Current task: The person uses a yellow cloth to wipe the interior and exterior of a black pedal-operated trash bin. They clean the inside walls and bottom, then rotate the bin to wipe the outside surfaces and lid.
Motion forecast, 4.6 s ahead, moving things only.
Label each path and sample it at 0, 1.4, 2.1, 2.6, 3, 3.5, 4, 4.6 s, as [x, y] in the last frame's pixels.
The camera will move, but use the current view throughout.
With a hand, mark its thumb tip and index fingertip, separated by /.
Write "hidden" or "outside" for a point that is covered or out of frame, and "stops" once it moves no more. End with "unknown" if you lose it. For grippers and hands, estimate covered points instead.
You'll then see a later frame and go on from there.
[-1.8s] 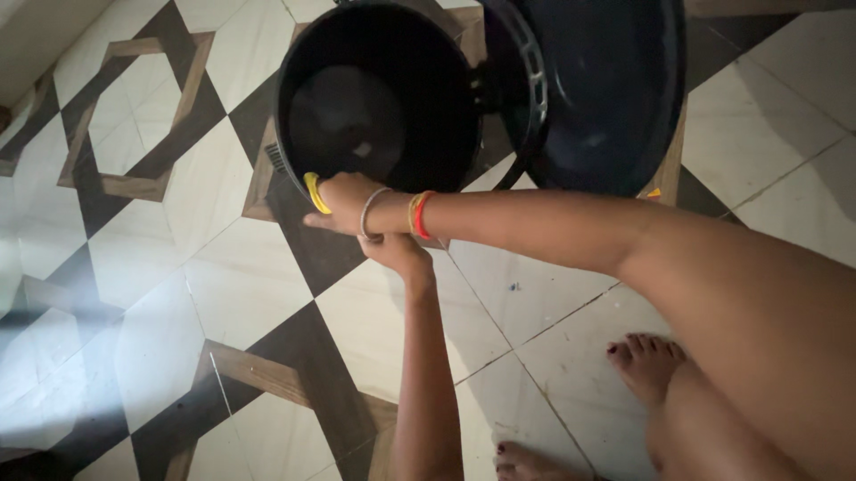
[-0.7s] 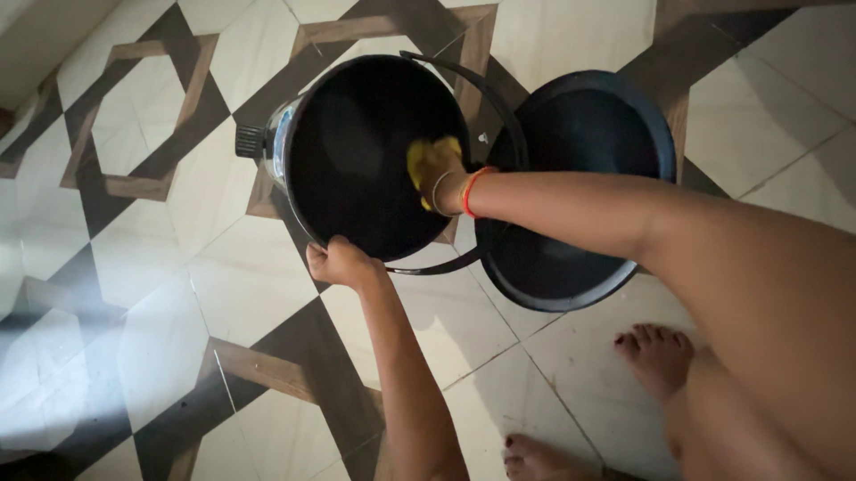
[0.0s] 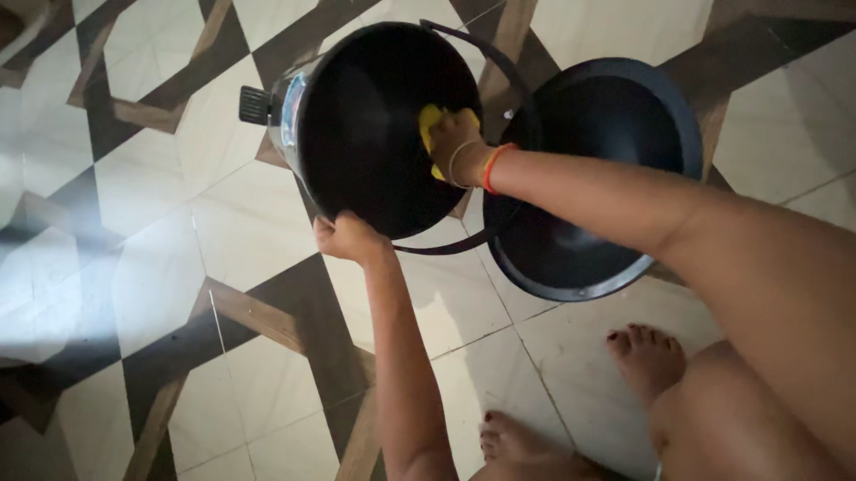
yellow cloth: [435, 131] [423, 169] [423, 156] [401, 227] [429, 132] [398, 116] [371, 225] [427, 144]
left hand: [350, 214]/[345, 210] [356, 222]/[350, 219] [349, 214]/[334, 196] [347, 217]/[335, 198] [339, 213]/[334, 221] [334, 206]/[326, 191] [335, 202]/[330, 192] [341, 209]/[331, 199]
right hand: [448, 176]/[448, 157] [431, 197]/[434, 188] [430, 181]/[427, 169] [373, 234]/[356, 221] [423, 197]/[433, 181] [420, 163]/[419, 148] [335, 217]/[333, 217] [429, 189]/[427, 180]

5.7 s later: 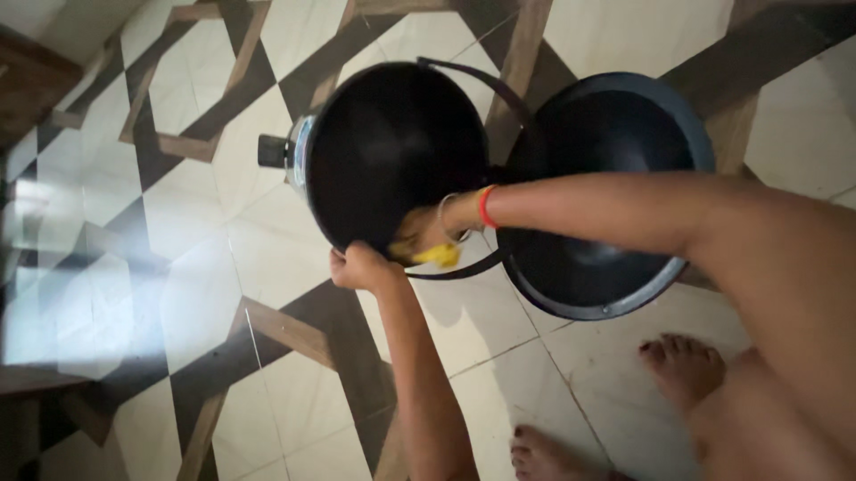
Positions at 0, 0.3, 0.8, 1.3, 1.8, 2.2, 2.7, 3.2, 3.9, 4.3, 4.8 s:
black pedal trash bin: [396, 163] [389, 157] [406, 170] [404, 155] [404, 171] [402, 169] [403, 165] [396, 161] [396, 161] [397, 157] [345, 147]
yellow cloth: [431, 251] [426, 243] [342, 162] [387, 67] [313, 136] [342, 83] [349, 84] [326, 153] [382, 63] [311, 137] [402, 221]
left hand: [361, 241]/[351, 224] [357, 238]/[350, 229] [363, 229]/[353, 244] [365, 228]/[356, 233] [368, 226]/[355, 239] [368, 226]/[363, 239] [368, 229]/[360, 243] [368, 227]/[361, 238] [370, 230]/[362, 243] [373, 226]/[364, 243] [349, 219]/[343, 232]
right hand: [395, 259]/[396, 246] [421, 255]/[385, 238] [353, 171]/[316, 151] [389, 56]/[379, 44] [341, 161]/[317, 164] [348, 113]/[319, 106] [371, 97]/[352, 59] [342, 172]/[319, 174] [396, 60]/[388, 45] [311, 124]/[283, 110] [368, 216]/[387, 211]

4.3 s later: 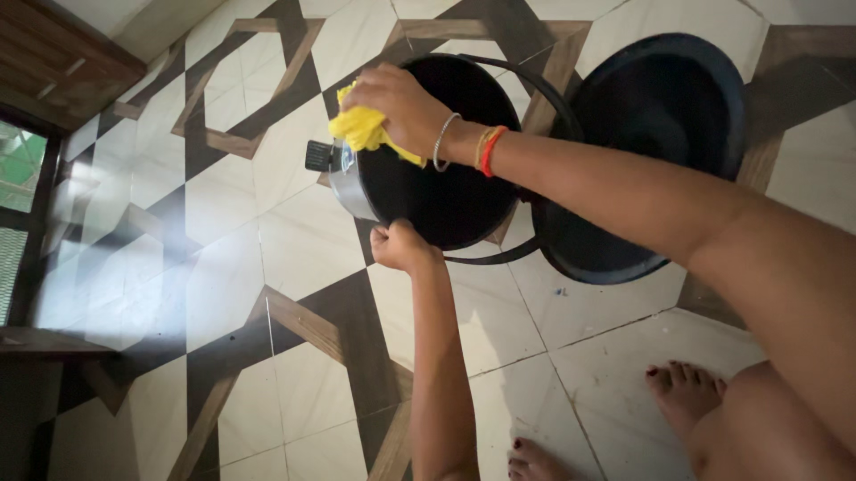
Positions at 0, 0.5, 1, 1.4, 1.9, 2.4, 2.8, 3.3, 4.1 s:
black pedal trash bin: [433, 160] [388, 145] [425, 141] [422, 141] [419, 151] [420, 151] [430, 156] stops
yellow cloth: [364, 128] [430, 221] [439, 232] [476, 193] [470, 210] [461, 242] [486, 164] [476, 224] [443, 246]
left hand: [403, 221]/[392, 235] [382, 211]/[375, 222] [381, 196]/[391, 223] [377, 200]/[383, 236] [386, 213]/[392, 224] [387, 206]/[399, 238] [391, 207]/[398, 244] [380, 206]/[393, 236] [370, 210]/[379, 211]
right hand: [365, 117]/[343, 101] [399, 211]/[416, 210] [387, 214]/[396, 231] [430, 214]/[444, 215] [457, 228]/[423, 217] [398, 232]/[397, 239] [475, 194]/[463, 177] [445, 262]/[442, 257] [417, 247]/[411, 235]

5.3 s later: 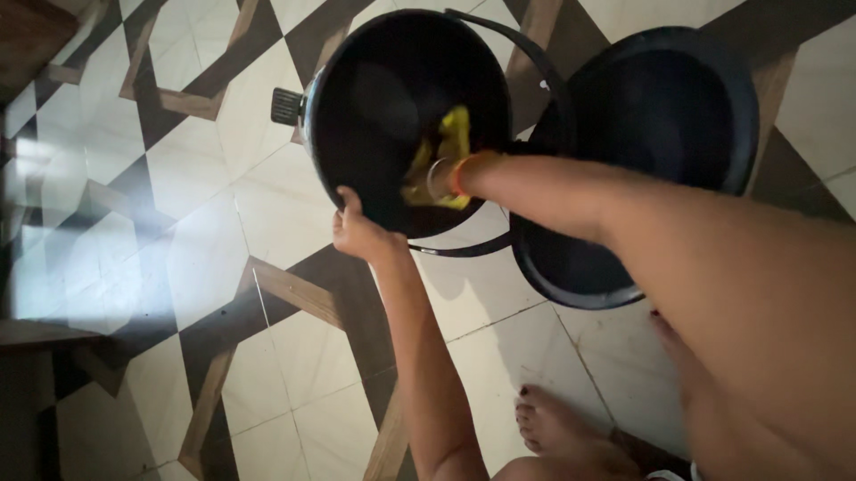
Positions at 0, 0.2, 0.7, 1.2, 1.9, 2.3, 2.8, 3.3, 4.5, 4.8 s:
black pedal trash bin: [409, 126] [406, 134] [421, 139] [424, 139] [414, 143] [414, 139] [407, 138] [415, 130] [404, 93] [395, 101]
yellow cloth: [441, 158] [417, 195] [397, 192] [393, 141] [397, 210] [422, 169] [367, 197] [440, 130] [356, 137] [358, 71]
left hand: [342, 182]/[354, 186] [340, 193]/[350, 194] [344, 186]/[351, 188] [347, 188]/[354, 192] [341, 193]/[350, 196] [343, 194]/[349, 190] [341, 197]/[354, 198] [355, 192]/[368, 198] [360, 158]/[378, 185] [362, 157]/[377, 179]
right hand: [421, 196]/[418, 184] [402, 202]/[398, 193] [385, 168]/[386, 155] [390, 162]/[373, 149] [377, 199]/[381, 199] [431, 169]/[423, 158] [364, 218]/[366, 222] [379, 245]/[383, 242] [362, 135]/[348, 138] [349, 89]/[338, 49]

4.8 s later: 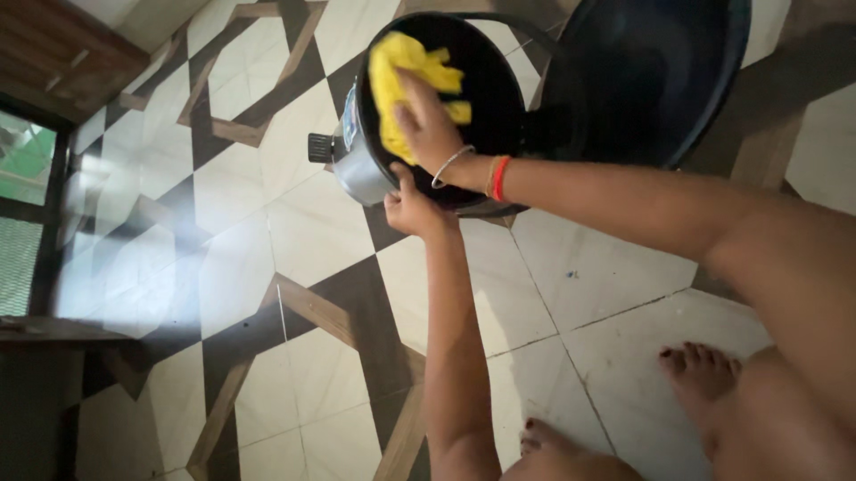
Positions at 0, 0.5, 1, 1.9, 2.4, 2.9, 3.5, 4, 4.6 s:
black pedal trash bin: [433, 120] [439, 131] [455, 111] [405, 96] [410, 116] [400, 125] [403, 119] [415, 147] [457, 147]
yellow cloth: [404, 91] [386, 35] [400, 20] [444, 167] [453, 131] [470, 105] [449, 60] [385, 78] [375, 122]
left hand: [397, 167]/[408, 188] [404, 172]/[414, 205] [437, 184]/[415, 190] [385, 168]/[340, 165] [418, 156]/[371, 184] [450, 162]/[434, 168] [454, 97]/[451, 98] [391, 106]/[388, 112] [383, 142]/[372, 131]
right hand: [395, 105]/[390, 70] [415, 57]/[391, 24] [394, 20]/[393, 17] [459, 177]/[436, 166] [465, 138]/[454, 140] [486, 111]/[479, 82] [475, 94]/[469, 57] [433, 97]/[430, 66] [402, 151]/[362, 121]

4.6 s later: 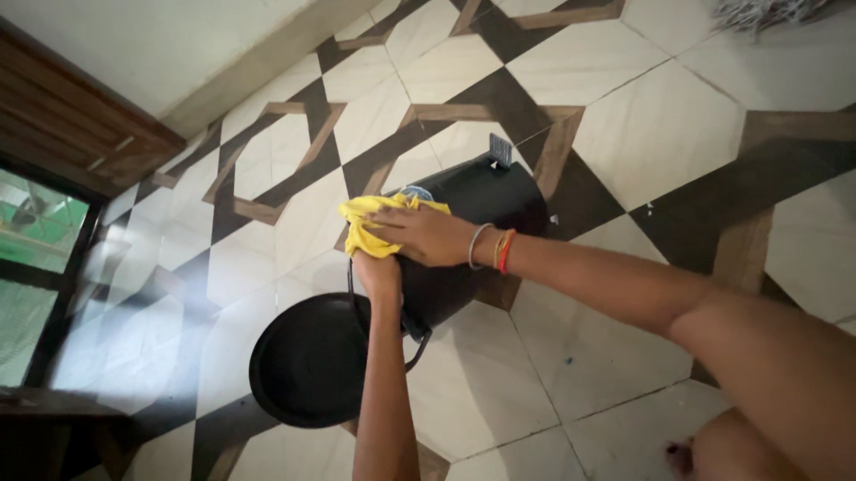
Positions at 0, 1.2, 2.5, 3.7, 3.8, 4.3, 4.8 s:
black pedal trash bin: [452, 240] [447, 238] [468, 237] [468, 234] [471, 236] [489, 240] [473, 232]
yellow cloth: [377, 222] [445, 209] [515, 194] [537, 204] [533, 194] [526, 182] [506, 198]
left hand: [385, 235]/[376, 225] [413, 235]/[405, 215] [431, 226]/[429, 209] [442, 229]/[442, 206] [443, 235]/[445, 220] [458, 211]/[445, 206] [475, 218]/[463, 203]
right hand: [400, 247]/[366, 221] [440, 189]/[437, 176] [483, 160]/[491, 167] [507, 154]/[522, 138] [507, 146]/[521, 146] [487, 139]/[487, 140] [488, 144]/[474, 136]

